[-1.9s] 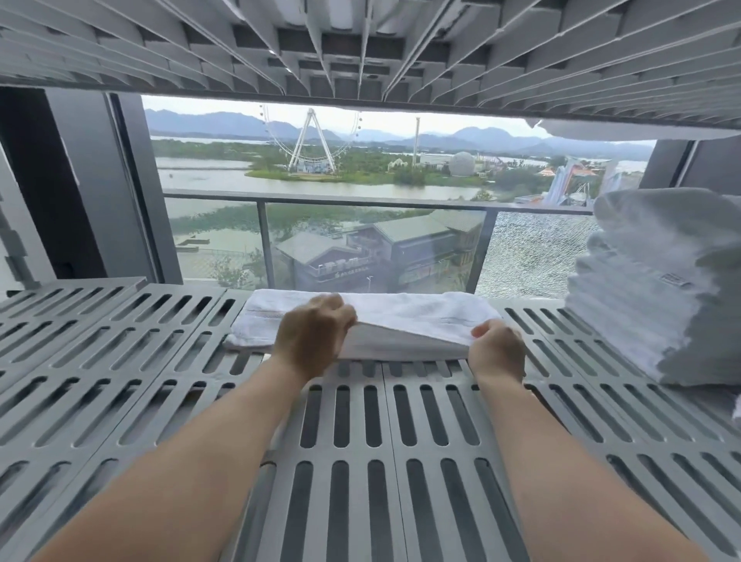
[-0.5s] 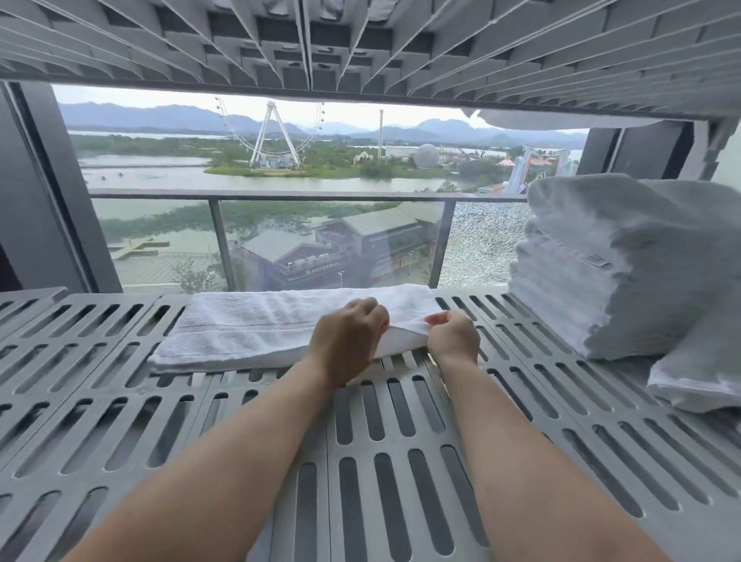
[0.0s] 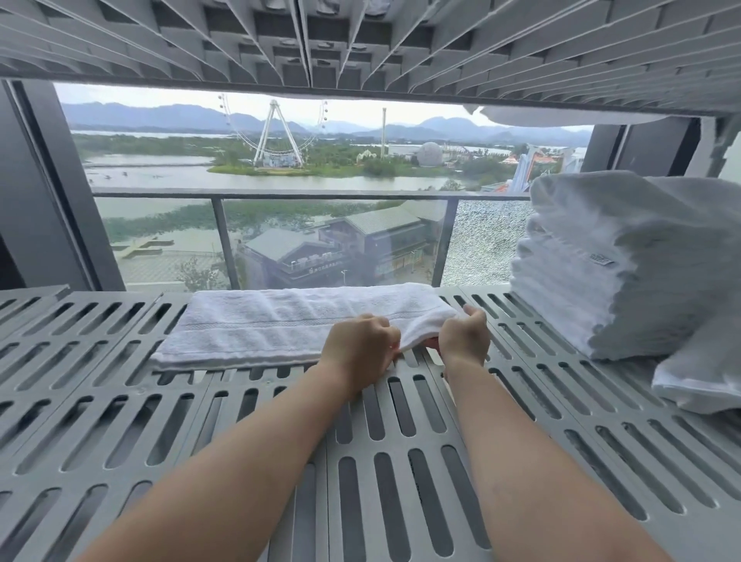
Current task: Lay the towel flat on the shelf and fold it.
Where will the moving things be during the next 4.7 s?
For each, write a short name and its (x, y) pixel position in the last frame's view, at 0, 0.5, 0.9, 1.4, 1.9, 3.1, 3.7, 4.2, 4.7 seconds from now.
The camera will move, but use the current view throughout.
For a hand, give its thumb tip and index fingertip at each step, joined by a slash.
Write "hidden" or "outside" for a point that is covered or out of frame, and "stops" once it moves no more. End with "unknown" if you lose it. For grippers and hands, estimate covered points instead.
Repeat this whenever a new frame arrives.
white towel: (307, 326) (307, 323) (322, 319) (323, 321) (323, 321) (328, 322) (326, 325) stops
left hand: (396, 343)/(393, 343) (392, 344)/(392, 341) (286, 345)/(287, 348) (280, 352)/(279, 354) (285, 357)/(283, 356) (207, 340)/(221, 338) (188, 370)/(212, 369) (146, 376)/(190, 376) (183, 364)/(202, 367)
right hand: (462, 324)/(467, 307) (431, 307)/(428, 326) (446, 308)/(445, 321) (447, 309)/(447, 321) (447, 311)/(446, 322) stops

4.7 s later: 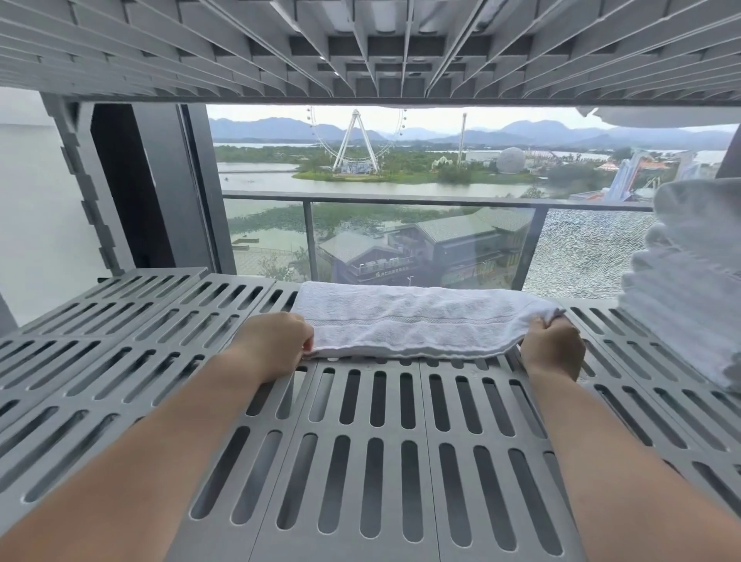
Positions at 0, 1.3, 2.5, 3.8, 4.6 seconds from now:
white towel: (419, 320) (422, 309) (381, 435) (423, 463) (406, 392)
left hand: (300, 340)/(313, 345) (271, 328)/(281, 334) (124, 474)/(156, 454) (382, 453)/(389, 467) (404, 328)/(386, 318)
right hand: (542, 317)/(541, 327) (558, 323)/(542, 332) outside/(659, 520) (513, 407)/(509, 403) (531, 330)/(554, 327)

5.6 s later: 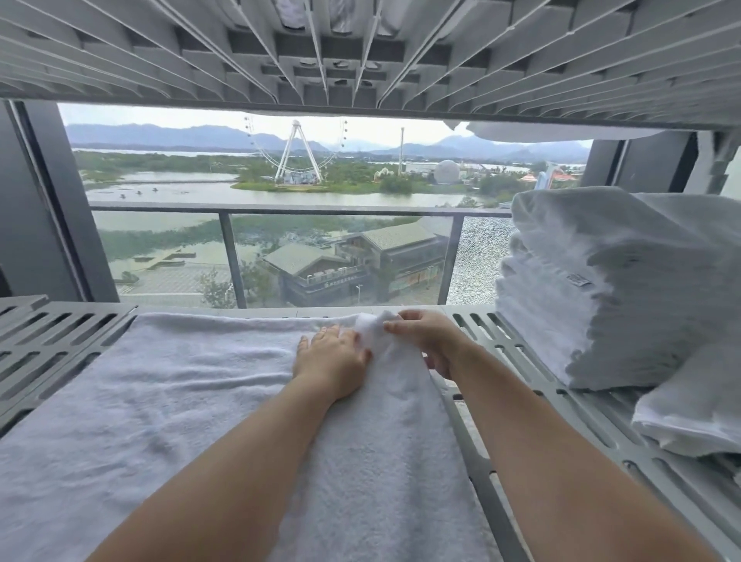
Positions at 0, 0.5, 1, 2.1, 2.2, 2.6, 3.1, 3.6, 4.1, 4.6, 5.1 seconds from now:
white towel: (226, 423) (224, 425) (287, 440) (261, 469) (262, 488) (223, 541) (221, 543) (214, 540) (264, 495) (223, 522) outside
left hand: (366, 347)/(354, 333) (365, 348)/(355, 334) (336, 346)/(347, 328) (165, 326)/(176, 330) (147, 339)/(160, 340) (29, 476)/(64, 464) (29, 492)/(37, 491) (87, 418)/(96, 439) (225, 401)/(223, 363) (158, 445)/(144, 413) outside
right hand: (384, 324)/(383, 328) (423, 325)/(407, 315) (395, 341)/(390, 341) (381, 334)/(378, 325) (390, 344)/(388, 341) (433, 467)/(412, 456) (451, 480)/(419, 485) (356, 422)/(341, 430) (337, 387)/(370, 362) (306, 457)/(324, 426) outside

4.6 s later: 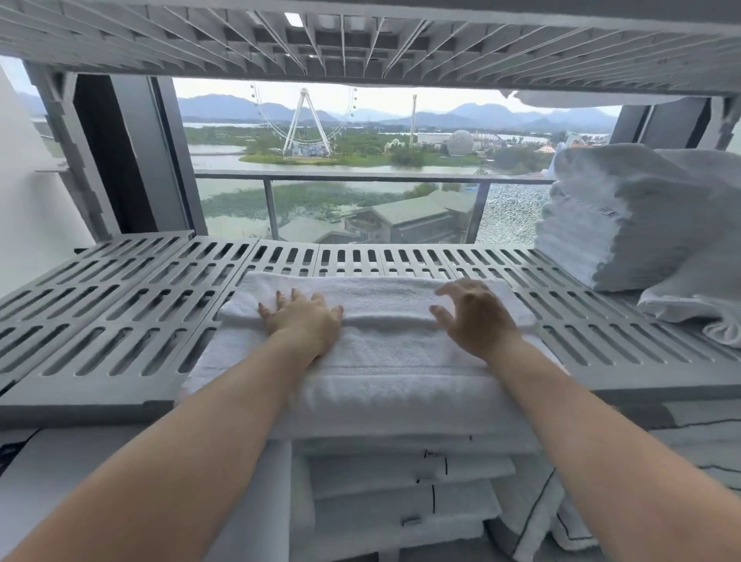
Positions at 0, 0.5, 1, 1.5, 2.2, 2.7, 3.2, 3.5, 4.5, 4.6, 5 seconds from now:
white towel: (380, 350) (385, 361) (390, 328) (375, 306) (375, 310) (379, 310) (375, 307) (372, 307) (362, 301) (365, 300) (379, 301)
left hand: (337, 305)/(314, 293) (326, 415)/(348, 368) (280, 308)/(300, 305) (310, 274)/(316, 278) (382, 275)/(367, 279) (340, 269)/(325, 281) (306, 267)/(306, 272) (298, 273)/(294, 275) (453, 286)/(452, 285) stops
right hand: (434, 308)/(439, 296) (454, 427)/(433, 383) (525, 330)/(508, 299) (467, 280)/(463, 282) (428, 270)/(443, 278) (445, 269)/(446, 278) (428, 262)/(440, 276) (423, 263)/(435, 272) (466, 276)/(486, 283) (465, 277)/(488, 285) (469, 264)/(492, 280)

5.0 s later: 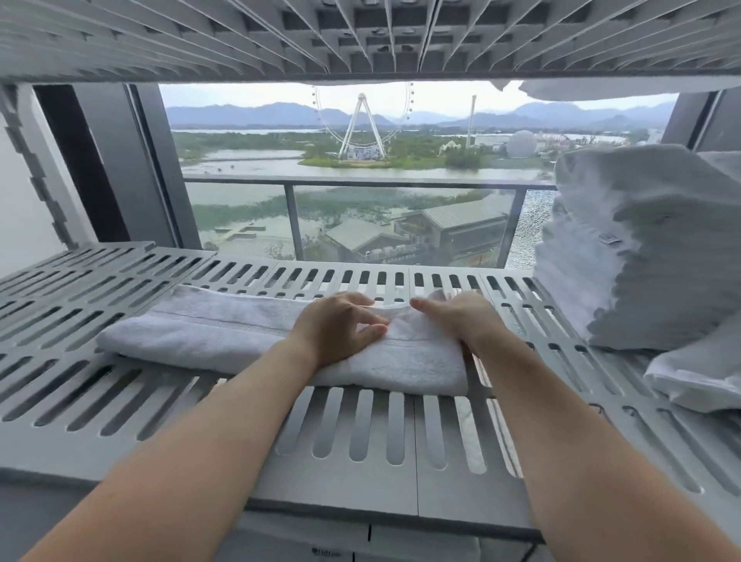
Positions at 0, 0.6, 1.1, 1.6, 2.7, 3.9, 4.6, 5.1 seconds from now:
white towel: (287, 340) (295, 338) (256, 331) (205, 320) (216, 312) (244, 329) (259, 320) (289, 305)
left hand: (384, 326)/(389, 322) (319, 318)/(291, 297) (204, 291)/(203, 297) (134, 274)/(154, 291) (161, 299)/(161, 301) (238, 298)/(244, 272) (245, 315)/(232, 292) (271, 316)/(274, 267)
right hand: (410, 299)/(441, 320) (383, 250)/(375, 261) (231, 239)/(228, 239) (174, 278)/(177, 285) (152, 332)/(149, 326) (286, 349)/(296, 315) (295, 319)/(315, 310) (317, 315)/(338, 296)

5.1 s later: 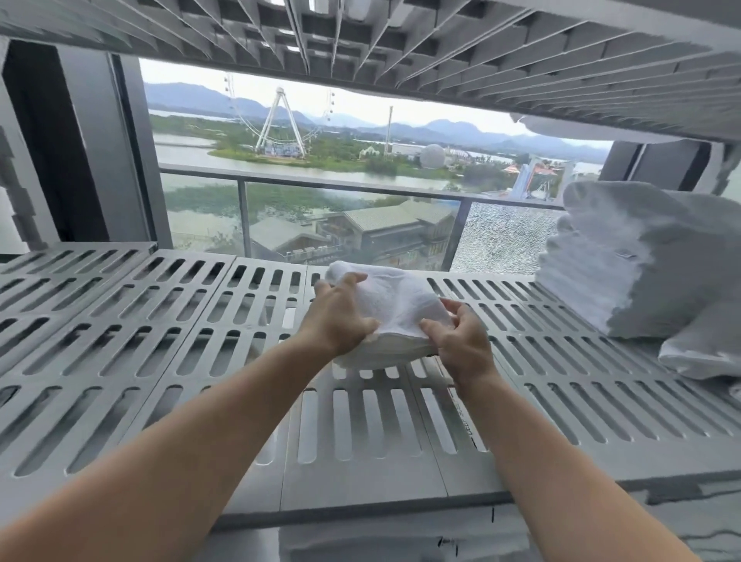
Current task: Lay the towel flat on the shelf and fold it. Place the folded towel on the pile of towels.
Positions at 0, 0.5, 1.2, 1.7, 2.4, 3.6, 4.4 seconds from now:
white towel: (388, 313) (517, 281) (687, 197) (696, 185) (691, 189) (683, 195) (728, 201)
left hand: (375, 324)/(365, 275) (489, 289)/(480, 251) (658, 206)/(649, 167) (671, 187)/(663, 155) (676, 193)/(654, 168) (669, 173)/(645, 186) (714, 282)/(680, 280)
right hand: (422, 322)/(434, 303) (549, 295)/(561, 265) (731, 210)/outside (734, 196)/outside (718, 211)/(712, 182) (701, 212)/(687, 197) outside

